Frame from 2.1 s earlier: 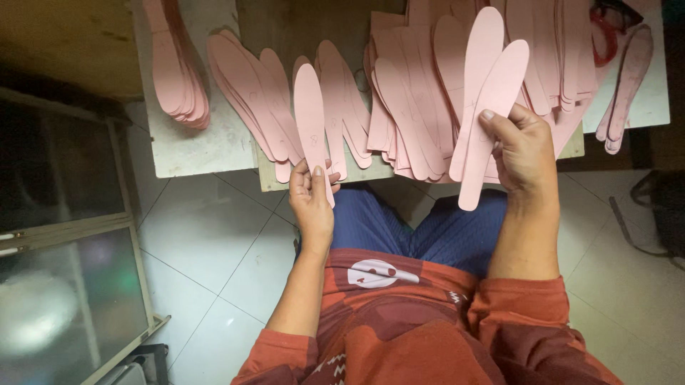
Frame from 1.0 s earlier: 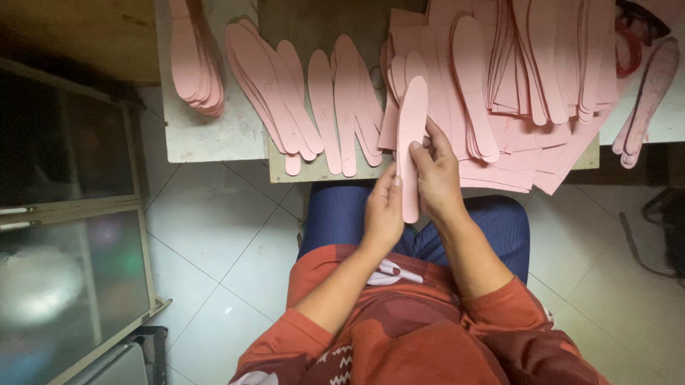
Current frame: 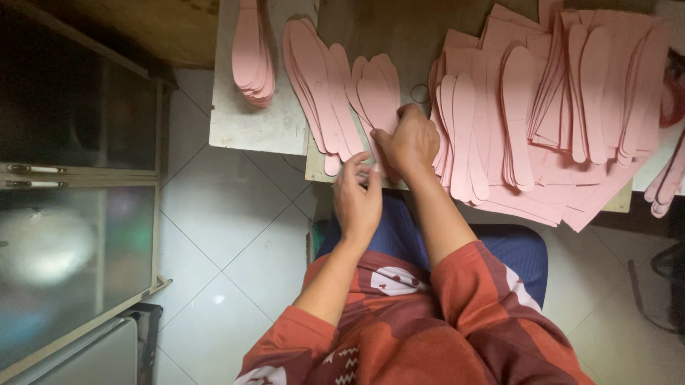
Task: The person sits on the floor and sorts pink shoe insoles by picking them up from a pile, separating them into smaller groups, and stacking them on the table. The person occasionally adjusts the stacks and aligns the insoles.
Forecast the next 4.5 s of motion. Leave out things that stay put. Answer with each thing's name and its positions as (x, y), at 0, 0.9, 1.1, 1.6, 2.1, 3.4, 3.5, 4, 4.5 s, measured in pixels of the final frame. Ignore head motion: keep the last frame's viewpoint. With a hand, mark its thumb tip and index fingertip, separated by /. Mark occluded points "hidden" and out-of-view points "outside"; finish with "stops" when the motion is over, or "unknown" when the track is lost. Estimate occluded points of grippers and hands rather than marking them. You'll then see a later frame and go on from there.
stack of pink insoles: (319, 91) (319, 91) (319, 91) (319, 91) (326, 73) (357, 145) (359, 143) (379, 150) (358, 143)
small bunch of pink insoles: (400, 111) (400, 111) (400, 111) (383, 92) (377, 88) (448, 149) stops
left hand: (373, 171)/(363, 155) (354, 173)/(328, 151) (363, 176)/(334, 150) (334, 143)/(307, 127) (344, 112)/(313, 99) (364, 179)/(362, 165) (367, 175)/(365, 162) (376, 174)/(367, 153) (342, 172)/(360, 153)
right hand: (374, 135)/(402, 113) (340, 150)/(362, 141) (362, 142)/(372, 137) (384, 126)/(389, 122) (373, 133)/(381, 129) (416, 155)/(408, 142) (419, 161)/(410, 146) (409, 165)/(406, 150) (420, 159)/(416, 145)

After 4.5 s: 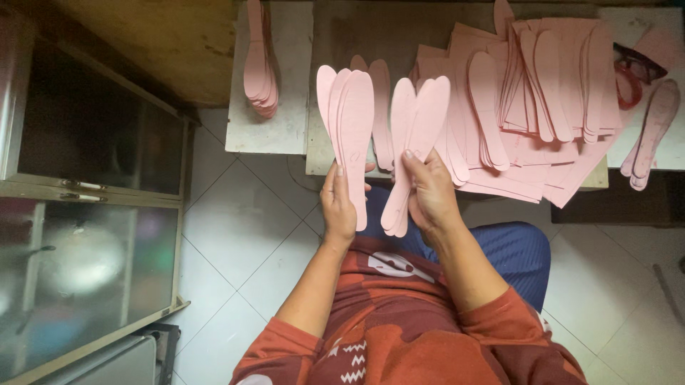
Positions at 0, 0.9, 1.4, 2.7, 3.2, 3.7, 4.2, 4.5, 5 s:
stack of pink insoles: (349, 139) (372, 135) (332, 115) hidden hidden hidden hidden hidden hidden
small bunch of pink insoles: (379, 96) (379, 96) (379, 96) (399, 88) (394, 90) (369, 104) (326, 103) (332, 96) (345, 104)
thick bunch of pink insoles: (544, 83) (544, 83) (544, 83) (544, 83) (544, 83) (564, 77) (557, 75) (576, 71) (391, 123)
left hand: (339, 169)/(355, 154) (367, 176)/(357, 155) (318, 172)/(306, 159) (383, 138)/(350, 124) (365, 139)/(343, 125) (350, 144)/(331, 134) (326, 137)/(308, 134) (338, 130)/(316, 124) (405, 145)/(414, 148)
right hand: (405, 153)/(401, 142) (378, 167)/(369, 154) (348, 134)/(346, 108) (476, 160)/(496, 126) (529, 117)/(581, 102) (527, 118)/(553, 108) (525, 118)/(554, 110) (540, 112)/(561, 109) (414, 183)/(415, 163)

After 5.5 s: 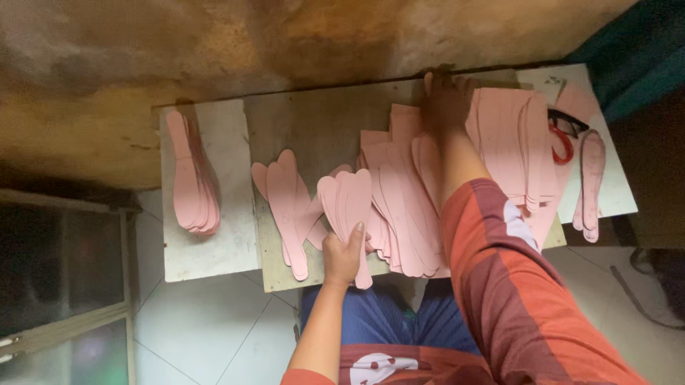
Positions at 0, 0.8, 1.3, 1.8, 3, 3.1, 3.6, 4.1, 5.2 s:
thick bunch of pink insoles: (347, 212) (342, 209) (330, 231) (323, 235) (377, 251) (379, 251) (376, 260) (380, 262) (396, 261)
single pink insole: (430, 86) (439, 60) (372, 260) (371, 262) (457, 196) stops
left hand: (360, 224)/(367, 236) (342, 218)/(362, 229) (355, 242)/(353, 230) (355, 244)/(337, 233) (377, 260)/(371, 246) (382, 263)/(375, 250) (390, 277)/(372, 257) (368, 273)/(373, 257) (383, 274)/(378, 259)
right hand: (425, 89)/(432, 79) outside (382, 213)/(379, 205) (385, 301)/(379, 291) (406, 268)/(403, 260) (403, 270)/(407, 261) (434, 271)/(429, 263) (435, 268)/(427, 260) (425, 277)/(412, 270)

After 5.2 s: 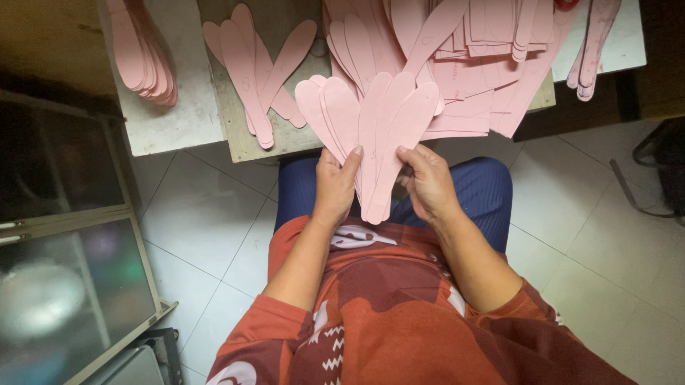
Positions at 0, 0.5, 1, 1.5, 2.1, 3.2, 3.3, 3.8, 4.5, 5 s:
left hand: (358, 149)/(355, 136) (360, 156)/(367, 140) (362, 151)/(361, 138) (361, 151)/(359, 138) (350, 146)/(361, 138) (366, 154)/(359, 142) (365, 155)/(357, 142) (364, 152)/(369, 139) (371, 159)/(370, 141) (367, 158)/(355, 140)
right hand: (403, 150)/(390, 145) (409, 140)/(397, 133) (400, 146)/(386, 137) (400, 148)/(395, 136) (404, 147)/(398, 135) (408, 146)/(402, 134) (409, 146)/(404, 134) (402, 149)/(396, 139) (403, 150)/(396, 141) (414, 145)/(404, 133)

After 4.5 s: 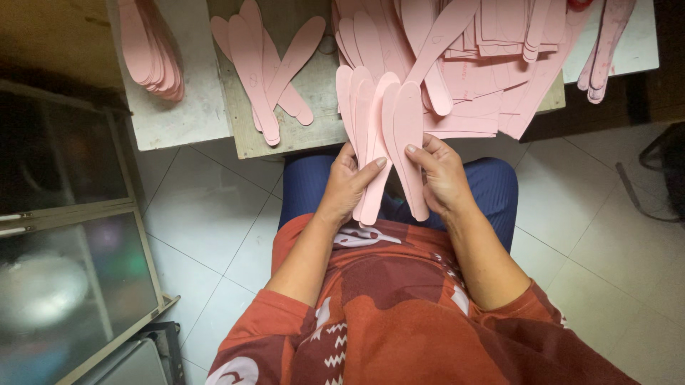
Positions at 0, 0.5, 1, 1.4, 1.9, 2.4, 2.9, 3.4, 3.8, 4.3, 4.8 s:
small bunch of pink insoles: (253, 68) (253, 68) (253, 68) (253, 68) (253, 68) (253, 68) (253, 68) (253, 68) (263, 64) (286, 69) (290, 67)
thick bunch of pink insoles: (380, 134) (378, 130) (395, 137) (287, 126) (295, 93) (320, 100) (291, 102) (389, 65) (335, 63) (392, 63) (392, 74)
single pink insole: (444, 34) (444, 34) (444, 34) (444, 34) (447, 33) outside (459, 28) stops
left hand: (378, 157)/(376, 139) (373, 156)/(362, 137) (408, 156)/(389, 129) (313, 143)/(319, 126) (322, 134)/(321, 128) (328, 136)/(342, 131) (316, 135)/(318, 131) (379, 127)/(369, 108) (338, 127)/(333, 108) (384, 132)/(379, 123) (382, 135)/(381, 126)
right hand: (410, 148)/(403, 140) (421, 144)/(412, 131) (404, 149)/(387, 128) (394, 154)/(377, 130) (395, 112)/(406, 77) (481, 71)/(483, 50) (448, 105)/(447, 86) (266, 137)/(280, 100) (288, 109)/(296, 116) (326, 104)/(327, 99) (300, 118)/(316, 101)

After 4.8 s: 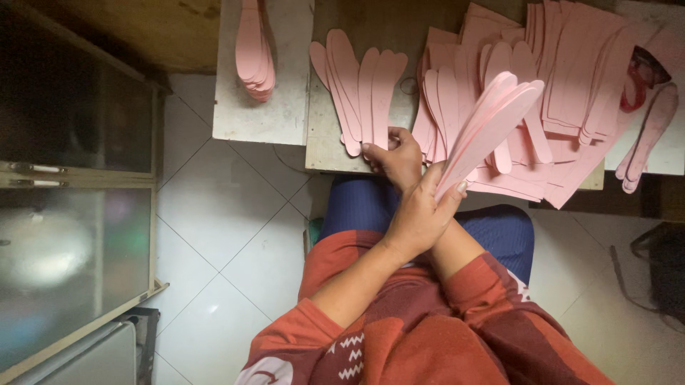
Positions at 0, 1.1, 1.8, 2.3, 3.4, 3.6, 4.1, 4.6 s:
small bunch of pink insoles: (358, 94) (364, 79) (374, 80) (344, 93) stops
thick bunch of pink insoles: (485, 134) (318, 100) (309, 92) (375, 107) (455, 127) (445, 112) (426, 114) (430, 122)
thin bunch of pink insoles: (605, 83) (605, 83) (605, 83) (605, 83) (582, 82) (556, 87) (480, 135) (491, 133)
left hand: (463, 184)/(458, 174) (340, 129)/(332, 128) (328, 121)/(302, 115) (392, 123)/(392, 108) (449, 158)/(455, 155) (454, 155)/(450, 146) (462, 158)/(441, 137) (459, 161)/(439, 146)
right hand: (365, 144)/(378, 131) (370, 111)/(385, 105) (379, 114)/(394, 113) (394, 179)/(405, 150) (558, 118)/(570, 122) (538, 142)/(529, 139) (490, 183)/(477, 176) (487, 190)/(486, 175)

